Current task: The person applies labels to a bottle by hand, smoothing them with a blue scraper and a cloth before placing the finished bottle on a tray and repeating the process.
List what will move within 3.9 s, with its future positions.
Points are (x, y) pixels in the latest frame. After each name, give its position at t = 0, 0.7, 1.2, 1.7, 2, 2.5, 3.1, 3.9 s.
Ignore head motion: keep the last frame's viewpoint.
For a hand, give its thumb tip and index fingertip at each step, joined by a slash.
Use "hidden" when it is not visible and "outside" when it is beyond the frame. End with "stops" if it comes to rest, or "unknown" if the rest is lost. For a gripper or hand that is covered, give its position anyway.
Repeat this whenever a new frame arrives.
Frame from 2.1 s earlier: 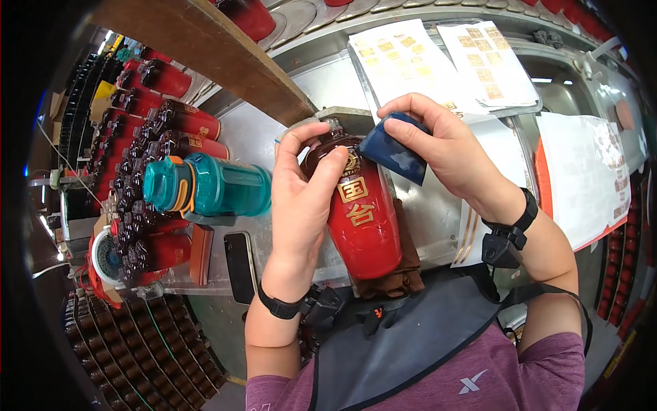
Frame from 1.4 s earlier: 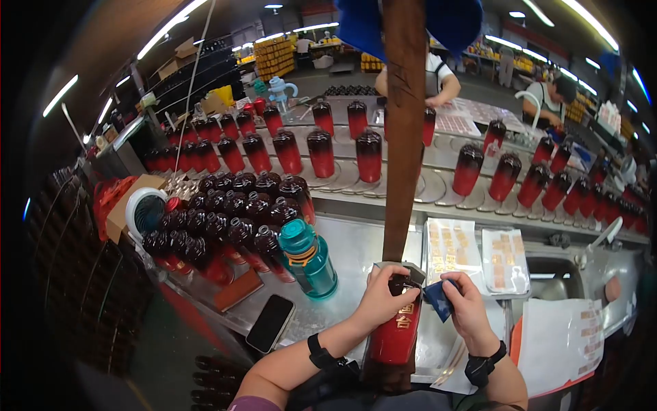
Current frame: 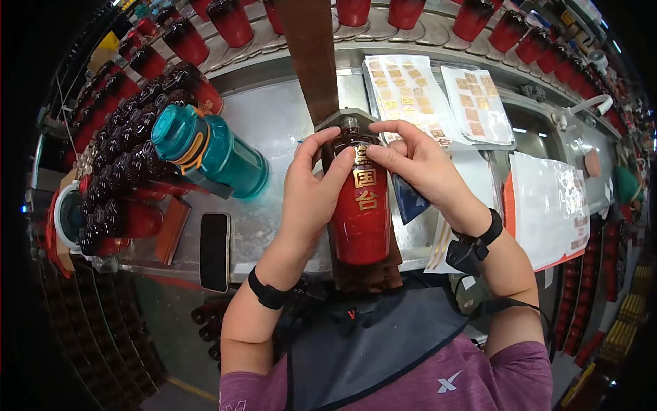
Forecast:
blue scraper: (410, 199) (410, 198) (411, 199) (413, 196) (417, 193) (425, 192) (424, 211) (418, 227)
left hand: (350, 153)/(340, 134) (357, 152)/(340, 131) (356, 148)/(342, 127) (361, 147)/(342, 125) (359, 148)/(342, 126) (345, 156)/(336, 132) (329, 167)/(317, 143) (363, 195)/(333, 153)
right hand: (373, 148)/(372, 134) (370, 152)/(368, 138) (370, 160)/(366, 137) (374, 150)/(366, 136) (377, 148)/(367, 135) (389, 149)/(379, 139) (389, 165)/(381, 153) (382, 181)/(377, 164)

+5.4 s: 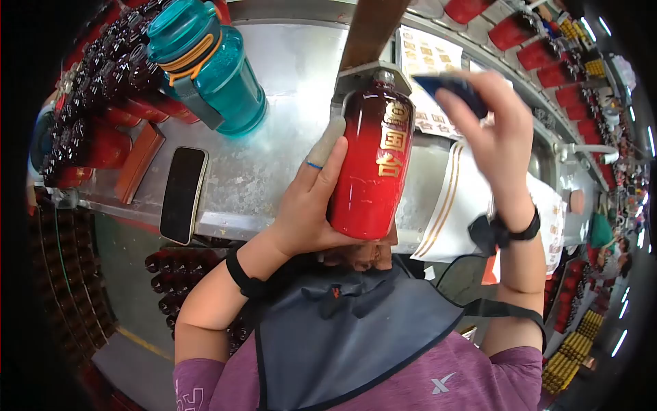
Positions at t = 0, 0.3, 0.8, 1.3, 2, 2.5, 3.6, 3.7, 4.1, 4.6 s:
blue scraper: (452, 92) (416, 140) (385, 183) (400, 179) (416, 130) (401, 136) (353, 262) (410, 165) (461, 253) (536, 292)
left hand: (372, 232)/(344, 134) (371, 230)/(347, 135) (371, 229)/(345, 131) (372, 229)/(344, 135) (372, 230)/(342, 132) (372, 230)/(347, 133) (370, 230)/(343, 130) (369, 229)/(344, 133) (370, 245)/(343, 143) (262, 157)/(254, 117)
right hand: (440, 115)/(439, 96) (421, 169)/(407, 147) (414, 192)/(397, 175) (408, 202)/(396, 185) (438, 148)/(425, 118) (435, 145)/(414, 116) (388, 241)/(365, 225) (414, 185)/(401, 162) (458, 265)/(462, 232) (551, 278)/(541, 282)

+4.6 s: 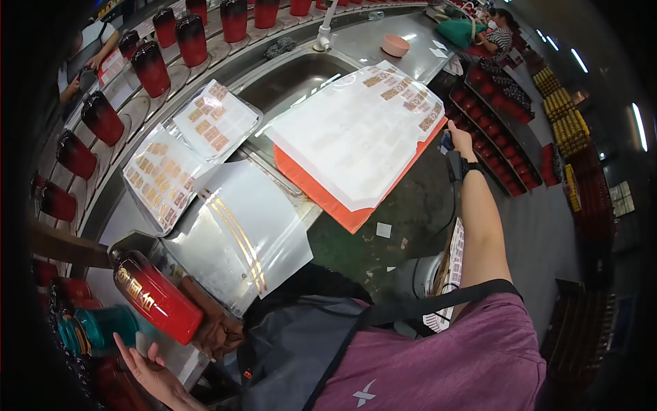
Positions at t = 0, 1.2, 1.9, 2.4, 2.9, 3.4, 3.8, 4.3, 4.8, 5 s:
blue scraper: (449, 144) (447, 139) (301, 73) (302, 98) (251, 121) (159, 342) (217, 314) (209, 295) stops
gold band label with green emblem: hidden (441, 127) (262, 63) (237, 95) (202, 152) (162, 353) (173, 332) (159, 313) stops
left hand: (130, 348)/(116, 334) (130, 359)/(125, 340) (137, 385)/(132, 369) (133, 390)/(129, 375) (123, 325)/(108, 303) (174, 360)/(165, 353) (167, 352)/(166, 353) (143, 328)/(147, 331) stops
right hand: (444, 119)/(443, 131) (443, 126)/(443, 130) (274, 71)/(273, 72) (292, 96)/(295, 89) (211, 138)/(214, 132) (153, 340)/(149, 332) (188, 304)/(190, 302) (177, 283)/(181, 284) stops

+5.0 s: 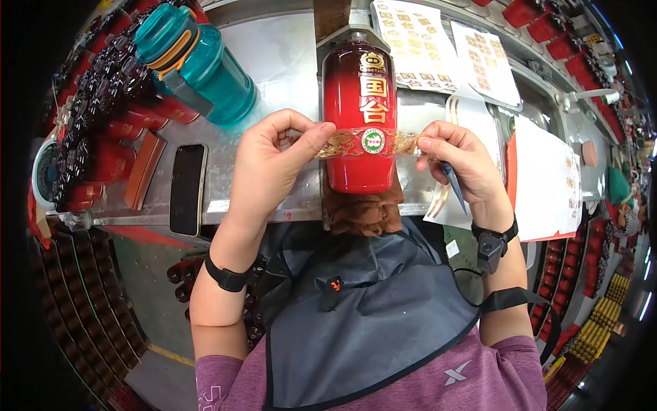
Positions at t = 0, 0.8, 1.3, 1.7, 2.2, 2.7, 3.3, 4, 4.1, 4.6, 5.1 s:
blue scraper: (455, 186) (450, 183) (447, 183) (445, 183) (444, 184) (462, 168) (425, 188) hidden hidden hidden (427, 188)
gold band label with green emblem: (373, 141) (372, 139) (372, 140) (370, 140) (370, 140) (370, 140) (360, 142) (359, 144) stops
left hand: (328, 128)/(324, 136) (330, 128)/(325, 135) (330, 129)/(326, 131) (294, 104)/(295, 92) (376, 141)/(342, 87) (375, 140)/(347, 88) (371, 140)/(352, 92) (352, 134)/(349, 96) (350, 132)/(348, 96) (369, 190)/(312, 81) (373, 180)/(319, 90)
right hand: (424, 140)/(419, 143) (419, 136)/(417, 140) (420, 138)/(414, 143) (416, 139)/(411, 142) (414, 142)/(406, 143) (441, 123)/(434, 109) (394, 142)/(383, 113) (399, 141)/(384, 115) (392, 141)/(379, 116) (386, 141)/(374, 119) (401, 135)/(386, 122)

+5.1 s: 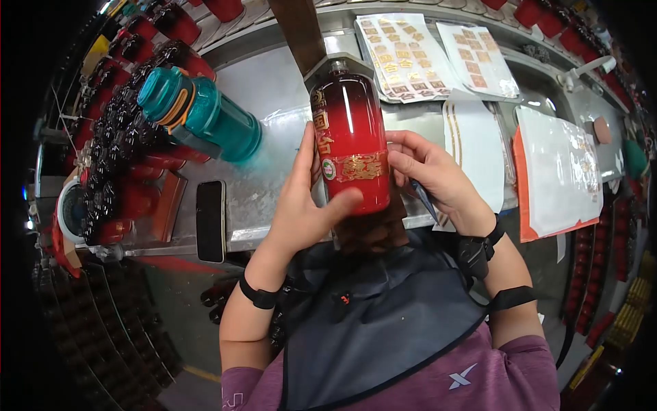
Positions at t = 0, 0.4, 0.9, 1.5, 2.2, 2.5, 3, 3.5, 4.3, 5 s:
blue scraper: (424, 200) (420, 199) (437, 135) (404, 165) (403, 161) (405, 143) (407, 147) (430, 142) (427, 154) (418, 171)
left hand: (366, 200)/(309, 123) (357, 164)/(319, 121) (349, 162)/(329, 124) (342, 160)/(332, 129) (345, 165)/(325, 124) (365, 222)/(318, 127) (361, 208)/(308, 127) (365, 184)/(314, 130) (333, 157)/(317, 125) (331, 168)/(317, 131)
right hand: (389, 154)/(378, 142) (384, 158)/(375, 143) (447, 115)/(425, 111) (412, 161)/(406, 144) (410, 148)/(406, 132) (405, 154)/(401, 133) (414, 144)/(407, 126) (430, 141)/(428, 120) (427, 151)/(426, 131) (417, 169)/(416, 143)

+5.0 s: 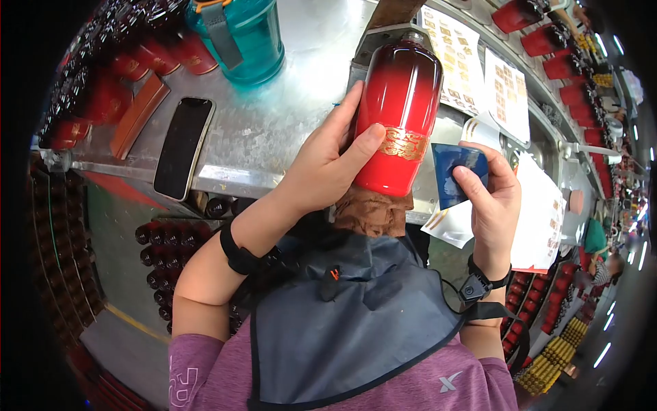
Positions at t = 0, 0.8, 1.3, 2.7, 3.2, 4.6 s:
blue scraper: (457, 174) (448, 119) (462, 136) (402, 156) (388, 168) (410, 190)
left hand: (384, 134)/(362, 89) (404, 184)/(359, 85) (391, 156)/(354, 87) (403, 194)/(366, 79) (400, 192)/(365, 79) (392, 198)/(385, 85)
right hand: (458, 171)/(463, 147) (440, 131)/(443, 112) (451, 146)/(458, 122) (432, 179)/(407, 143) (424, 179)/(400, 147) (435, 201)/(426, 177)

